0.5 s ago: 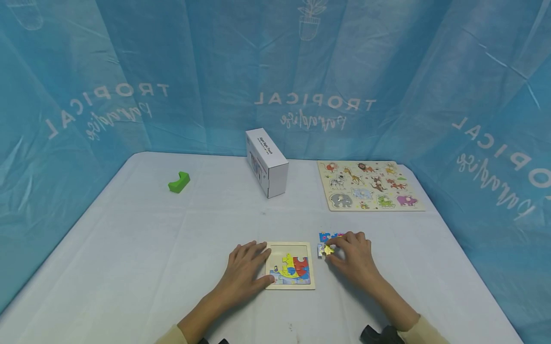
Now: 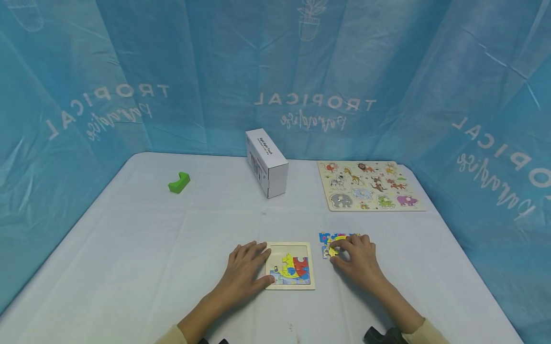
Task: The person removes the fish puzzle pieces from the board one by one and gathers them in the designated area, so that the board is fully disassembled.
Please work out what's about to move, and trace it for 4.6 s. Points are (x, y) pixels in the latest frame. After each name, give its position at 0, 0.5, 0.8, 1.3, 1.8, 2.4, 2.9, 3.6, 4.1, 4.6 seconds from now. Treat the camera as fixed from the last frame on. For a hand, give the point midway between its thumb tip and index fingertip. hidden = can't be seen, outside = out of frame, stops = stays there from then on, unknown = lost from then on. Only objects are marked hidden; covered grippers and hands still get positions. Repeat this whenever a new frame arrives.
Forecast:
right hand: (325, 253) (325, 253) (323, 253) (302, 259) (288, 263) stops

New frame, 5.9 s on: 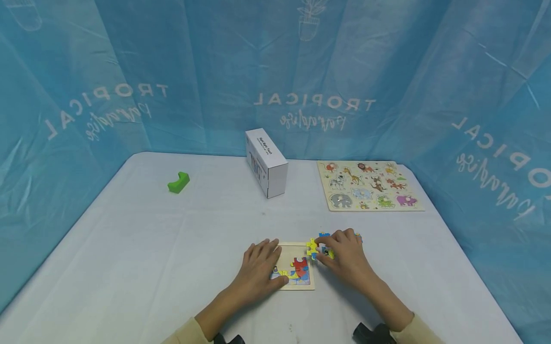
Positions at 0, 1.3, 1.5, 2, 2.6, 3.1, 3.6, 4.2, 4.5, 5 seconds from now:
yellow fish-body puzzle piece: (313, 249) (343, 252) stops
right hand: (310, 250) (341, 252) (341, 252) (335, 253) (306, 260) (300, 262) (297, 265) (298, 266) (298, 266) (304, 261)

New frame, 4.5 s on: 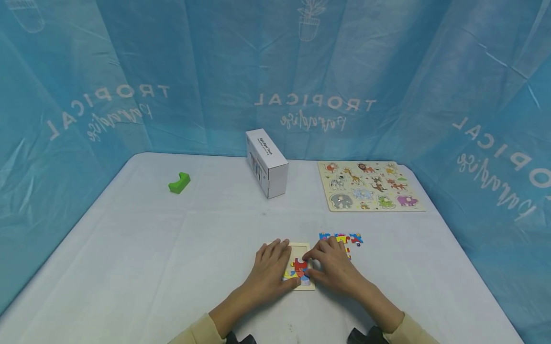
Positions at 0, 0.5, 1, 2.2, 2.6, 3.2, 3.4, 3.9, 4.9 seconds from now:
red fish-tail puzzle piece: (300, 266) (304, 261) (329, 251) (361, 254) stops
right hand: (298, 266) (305, 261) (327, 253) (360, 253) (359, 254) (349, 253) (334, 256) (294, 268) (274, 276)

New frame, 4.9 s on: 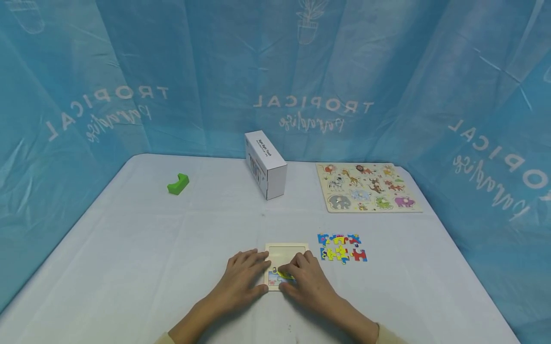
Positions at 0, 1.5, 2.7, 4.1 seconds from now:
light blue corner puzzle piece with small red figure: (275, 278) (275, 278) (274, 277) (298, 270)
right hand: (273, 277) (273, 276) (272, 276) (298, 270)

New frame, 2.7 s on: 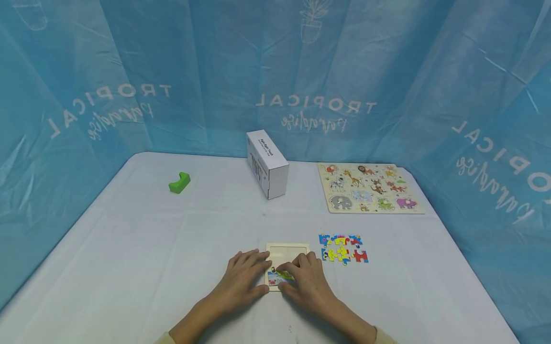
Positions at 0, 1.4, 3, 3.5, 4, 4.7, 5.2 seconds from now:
light blue corner puzzle piece with small red figure: (275, 277) (299, 271) (330, 272) stops
right hand: (273, 276) (298, 270) (329, 272) (327, 271) (308, 270) (286, 276) (286, 278)

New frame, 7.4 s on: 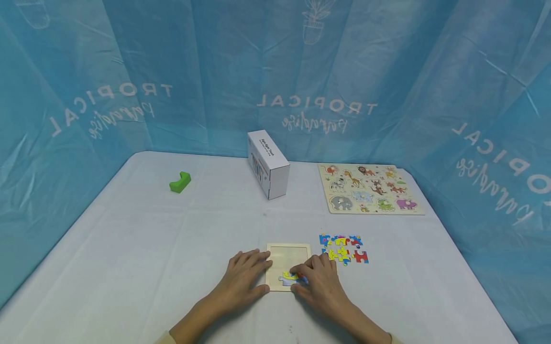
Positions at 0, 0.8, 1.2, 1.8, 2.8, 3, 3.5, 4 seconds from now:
light blue and yellow fish-belly puzzle piece: (289, 280) (291, 279) (307, 272) (338, 269) (348, 273) stops
right hand: (286, 278) (287, 278) (304, 271) (332, 266) (344, 272) (343, 272) (344, 271) (338, 270)

